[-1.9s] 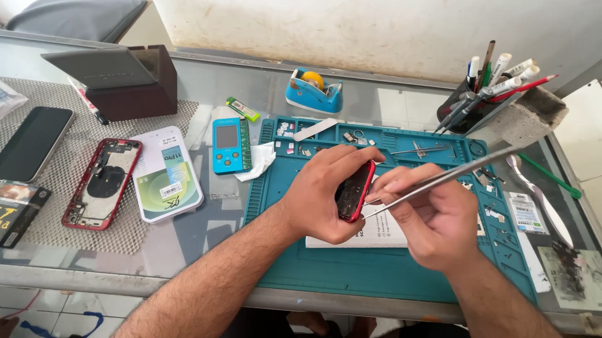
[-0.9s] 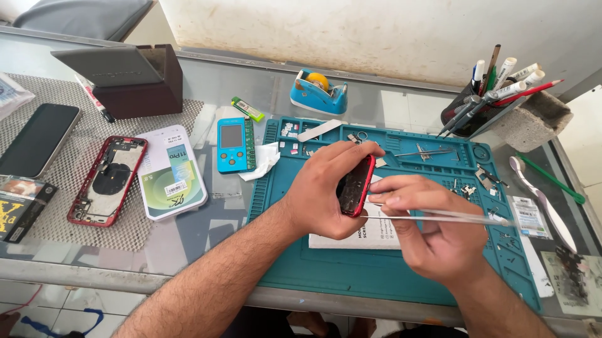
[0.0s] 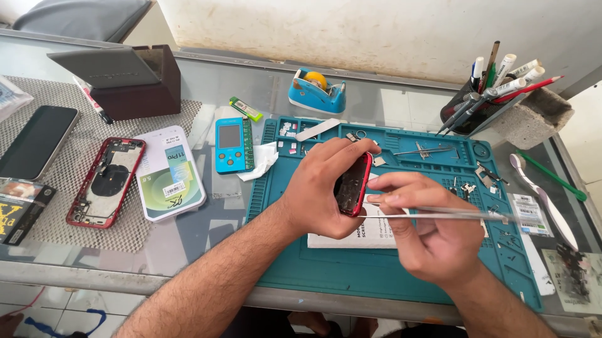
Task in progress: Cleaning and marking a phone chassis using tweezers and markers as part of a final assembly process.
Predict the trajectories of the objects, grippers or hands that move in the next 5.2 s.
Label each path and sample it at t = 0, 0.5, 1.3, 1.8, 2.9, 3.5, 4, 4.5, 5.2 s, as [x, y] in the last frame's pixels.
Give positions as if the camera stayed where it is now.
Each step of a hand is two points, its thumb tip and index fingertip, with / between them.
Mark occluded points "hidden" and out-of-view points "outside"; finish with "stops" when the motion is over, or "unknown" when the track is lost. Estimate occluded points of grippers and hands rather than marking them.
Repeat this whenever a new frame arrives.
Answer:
red phone chassis: [352, 185] [351, 183] [350, 181] [358, 192] [348, 172] [348, 174] [353, 177] [345, 177] [344, 177]
long metal tweezers: [437, 215] [440, 177] [479, 180] [452, 141] [437, 139] [436, 146] [463, 159] [442, 224] [449, 227]
left hand: [358, 211]/[377, 153] [358, 204]/[375, 152] [358, 203]/[375, 148] [364, 214]/[391, 157] [348, 199]/[383, 152] [347, 198]/[381, 158] [355, 198]/[382, 136] [356, 192]/[382, 139] [354, 193]/[381, 139]
right hand: [388, 208]/[392, 204] [396, 189]/[395, 184] [417, 177]/[413, 171] [409, 153]/[399, 144] [399, 154]/[396, 131] [389, 161]/[385, 147] [414, 168]/[412, 165] [373, 207]/[382, 203] [376, 208]/[379, 206]

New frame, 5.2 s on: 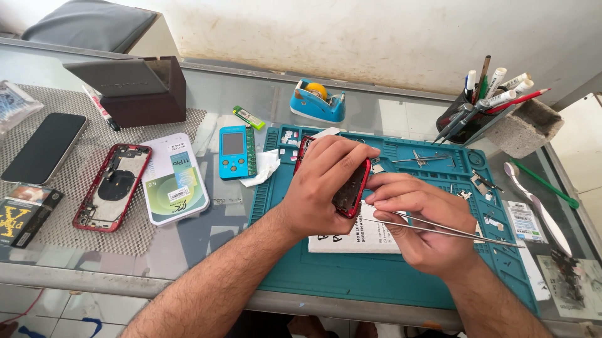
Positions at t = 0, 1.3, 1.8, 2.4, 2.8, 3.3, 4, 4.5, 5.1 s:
long metal tweezers: [444, 229] [435, 236] [439, 229] [441, 217] [441, 210] [435, 218] [439, 226] [438, 226] [443, 226]
right hand: [375, 212]/[378, 210] [377, 212]/[376, 210] [378, 209]/[376, 208] [377, 204]/[376, 201] [379, 201]/[377, 198] [379, 207]/[375, 205] [376, 209]/[374, 208] [377, 209]/[373, 205] [376, 210]/[378, 208]

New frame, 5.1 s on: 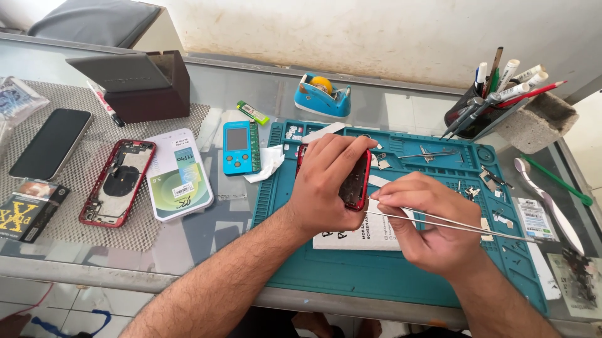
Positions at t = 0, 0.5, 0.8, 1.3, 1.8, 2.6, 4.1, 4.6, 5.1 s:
red phone chassis: [346, 179] [346, 179] [352, 179] [353, 179] [352, 180] [360, 183] [355, 186] [356, 185] [362, 184]
long metal tweezers: [451, 224] [447, 226] [459, 233] [462, 238] [473, 229] [471, 220] [449, 251] [461, 241] [484, 243]
left hand: [371, 191]/[374, 145] [370, 193]/[376, 146] [374, 186]/[380, 147] [353, 193]/[379, 143] [355, 191]/[378, 144] [377, 196]/[388, 146] [376, 202]/[379, 153] [374, 202]/[380, 152] [393, 201]/[388, 148]
right hand: [382, 208]/[384, 206] [381, 207]/[379, 205] [386, 209]/[381, 205] [391, 205]/[385, 210] [392, 201]/[386, 207] [392, 202]/[382, 203] [379, 219]/[382, 215] [414, 204]/[412, 203] [431, 194]/[437, 186]

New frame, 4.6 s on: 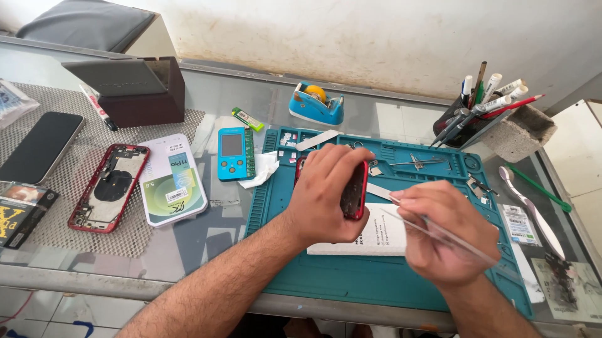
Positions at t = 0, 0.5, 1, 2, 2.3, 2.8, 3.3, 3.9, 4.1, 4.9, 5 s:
red phone chassis: [348, 190] [354, 189] [363, 203] [363, 203] [347, 176] [349, 180] [353, 176] [358, 181] [366, 192] [368, 209] [368, 210]
long metal tweezers: [446, 238] [463, 240] [459, 247] [458, 250] [476, 174] [451, 143] [420, 168] stops
white and pink toothbrush: [531, 210] [531, 210] [531, 210] [531, 210] [531, 210] [531, 210] [531, 210] [529, 199] outside [420, 285] [434, 271]
left hand: [366, 207]/[371, 158] [384, 206]/[379, 154] [393, 220]/[383, 176] [392, 217]/[384, 178] [370, 188]/[366, 139] [370, 198]/[377, 145] [366, 194]/[376, 145] [361, 187]/[384, 148] [374, 196]/[396, 160] [375, 208]/[397, 182] [375, 209]/[395, 183]
right hand: [404, 209]/[402, 207] [420, 199]/[426, 192] [418, 208]/[423, 200] [413, 212]/[415, 205] [429, 152]/[427, 145] [456, 161]/[452, 157] [465, 158]/[473, 165] [537, 220]/[537, 214] [597, 207]/[588, 196] [416, 281]/[408, 254] [428, 275]/[424, 247]

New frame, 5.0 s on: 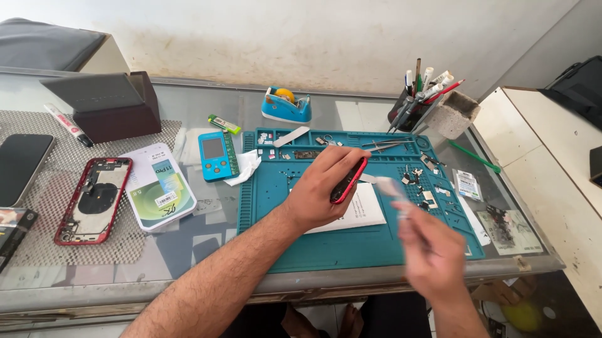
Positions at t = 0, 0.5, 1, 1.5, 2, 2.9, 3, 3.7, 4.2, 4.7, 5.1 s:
white and pink toothbrush: [406, 211] [379, 217] [371, 226] [386, 211] [371, 230] [379, 213] [375, 213] [368, 216] [387, 207] [390, 202] [433, 189]
left hand: [354, 179]/[367, 153] [342, 189]/[369, 157] [352, 181]/[368, 157] [354, 189]/[376, 164] [364, 188]/[373, 163] [358, 191]/[373, 167] [361, 193]/[373, 166] [358, 184]/[370, 160] [358, 182]/[371, 159] [358, 186]/[373, 163] [359, 181]/[371, 153]
right hand: [403, 225]/[397, 204] [380, 231]/[370, 211] [373, 242]/[363, 223] [386, 232]/[382, 213] [374, 245]/[363, 232] [378, 230]/[373, 214] [375, 231]/[370, 213] [371, 233]/[364, 218] [386, 226]/[381, 209] [389, 223]/[379, 205] [429, 210]/[426, 195]

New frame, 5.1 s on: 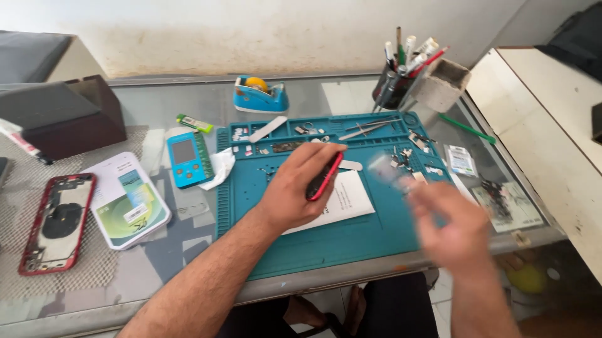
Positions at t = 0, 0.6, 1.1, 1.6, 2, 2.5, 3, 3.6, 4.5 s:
red phone chassis: [324, 176] [324, 177] [327, 179] [322, 175] [317, 161] [321, 168] stops
white and pink toothbrush: [408, 186] [468, 152] [464, 149] stops
red pencil: [429, 61] [429, 61] [432, 64] [430, 61] [429, 58] [401, 203] stops
left hand: [335, 177]/[344, 147] [340, 179]/[344, 146] [339, 182]/[346, 154] [338, 185]/[342, 149] [330, 160]/[337, 132] [334, 168]/[345, 138] [331, 172]/[344, 137] stops
right hand: [414, 200]/[409, 185] [470, 158]/[468, 151] [437, 71]/[447, 57] [541, 52]/[532, 43] [381, 133]/[371, 121] [345, 183]/[353, 172] [337, 183]/[347, 176] stops

